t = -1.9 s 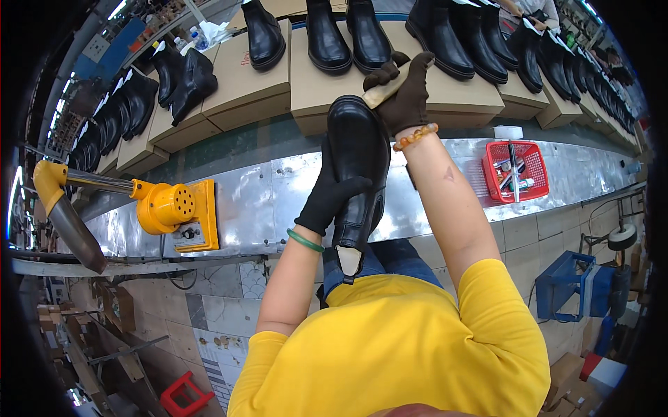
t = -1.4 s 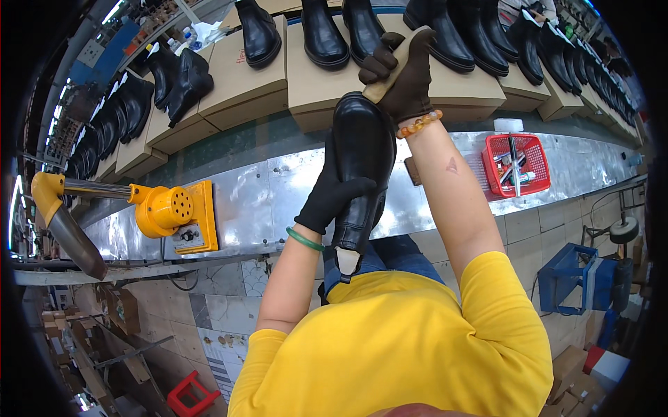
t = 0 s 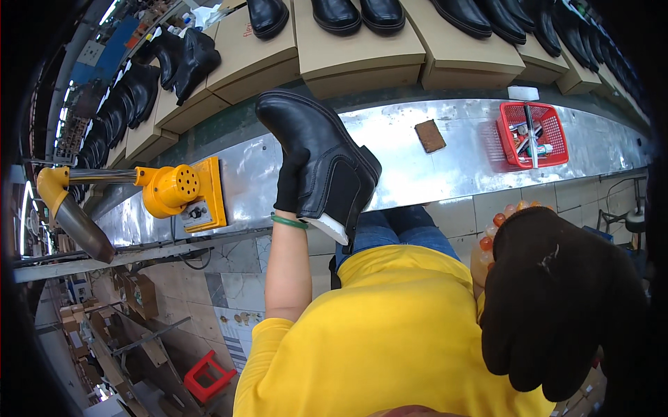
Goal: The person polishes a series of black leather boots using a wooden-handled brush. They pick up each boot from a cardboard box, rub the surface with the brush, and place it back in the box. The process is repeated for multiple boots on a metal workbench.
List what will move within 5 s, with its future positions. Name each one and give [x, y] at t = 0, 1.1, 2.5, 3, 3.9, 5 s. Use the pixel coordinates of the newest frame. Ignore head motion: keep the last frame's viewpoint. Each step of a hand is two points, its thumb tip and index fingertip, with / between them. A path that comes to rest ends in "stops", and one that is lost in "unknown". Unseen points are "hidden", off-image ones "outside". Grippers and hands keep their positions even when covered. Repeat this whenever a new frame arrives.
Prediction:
black leather ankle boot: [324, 162] [326, 178] [332, 184] [330, 143] [344, 168] [296, 156]
wooden-handled brush: hidden hidden [413, 163] [425, 112] [402, 112] [376, 159]
left hand: [300, 152]/[313, 144] [285, 159]/[305, 146] [277, 177]/[305, 158] [327, 185]/[297, 161] [322, 189]/[304, 155] [290, 165]/[286, 158]

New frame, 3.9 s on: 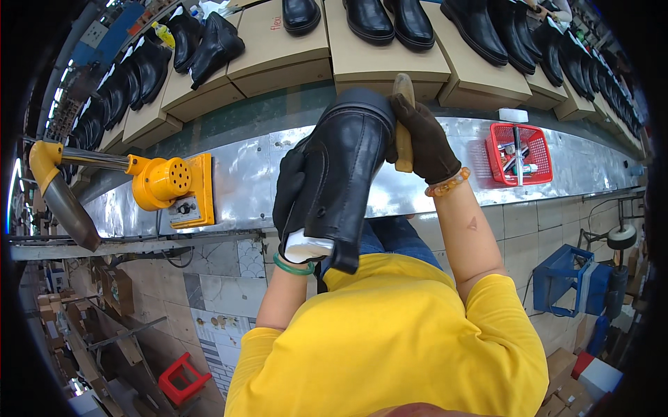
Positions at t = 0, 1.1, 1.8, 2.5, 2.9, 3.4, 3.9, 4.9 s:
black leather ankle boot: [342, 172] [289, 159] [313, 159] [273, 5] [278, 0] [288, 13] stops
black leather ankle boot: [217, 50] [217, 50] [217, 50] [217, 50] [217, 50] [222, 15] [229, 15] [312, 137]
wooden-handled brush: [404, 123] [371, 167] [367, 189] [381, 177] [380, 176] [379, 176] [380, 178] [380, 118]
left hand: [321, 190]/[306, 155] [287, 166]/[283, 158] [336, 215]/[334, 195] [282, 39]/[275, 36] [282, 34]/[269, 34] [213, 45]/[214, 48] [221, 43]/[223, 42] [310, 210]/[298, 190]
right hand: [397, 92]/[382, 118] [351, 180]/[347, 159] [351, 195]/[346, 178] [364, 177]/[362, 165] [365, 176]/[360, 169] [364, 175]/[359, 168] [365, 177]/[359, 170] [356, 111]/[356, 111]

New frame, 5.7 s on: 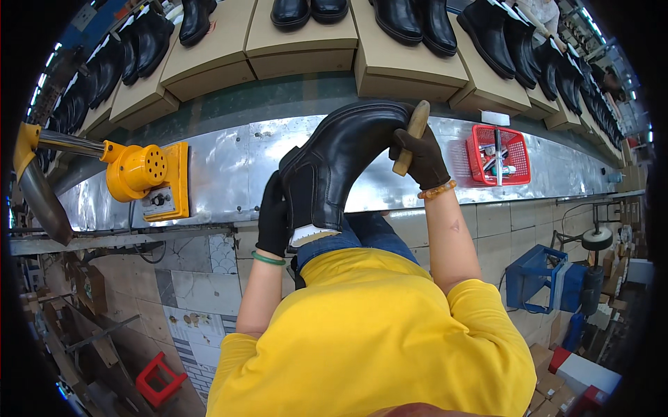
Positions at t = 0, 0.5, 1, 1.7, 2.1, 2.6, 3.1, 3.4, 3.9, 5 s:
black leather ankle boot: [334, 162] [321, 166] [345, 155] [308, 137] [233, 145] [203, 201] [129, 272] [114, 270] [134, 259] [294, 148]
wooden-handled brush: [411, 138] [405, 149] [406, 148] [374, 168] [337, 185] [252, 183] [281, 191] [302, 183] [302, 175] [332, 57]
left hand: [289, 197]/[283, 171] [263, 172]/[249, 145] [287, 165]/[275, 126] [312, 182]/[264, 133] [268, 168]/[257, 154] [228, 220]/[205, 211] [144, 275]/[136, 282] [125, 272]/[127, 277] [150, 268]/[134, 271] [305, 178]/[285, 156]
right hand: [397, 132]/[395, 114] [397, 140]/[394, 131] [396, 150]/[384, 148] [362, 162]/[356, 159] [320, 187]/[315, 174] [225, 195]/[225, 164] [260, 197]/[258, 185] [282, 184]/[282, 175] [289, 150]/[285, 149] [325, 17]/[318, 37]

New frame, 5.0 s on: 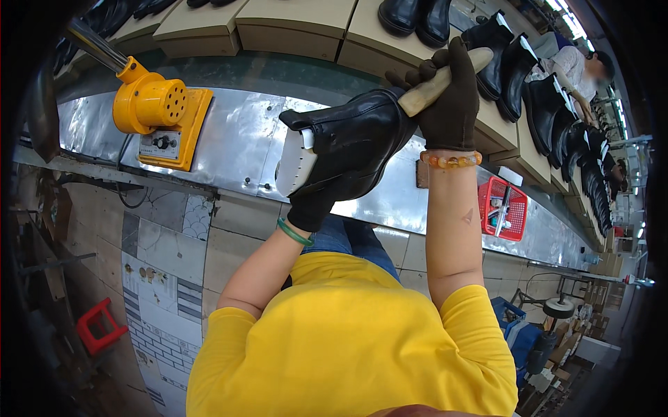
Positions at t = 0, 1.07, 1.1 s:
black leather ankle boot: [347, 144] [372, 172] [374, 176]
wooden-handled brush: [440, 83] [463, 124] [464, 129]
left hand: [351, 179]/[337, 149] [362, 196]/[355, 160] [362, 200]/[356, 164]
right hand: [456, 47]/[435, 58] [495, 91]/[468, 95] [501, 98]/[474, 102]

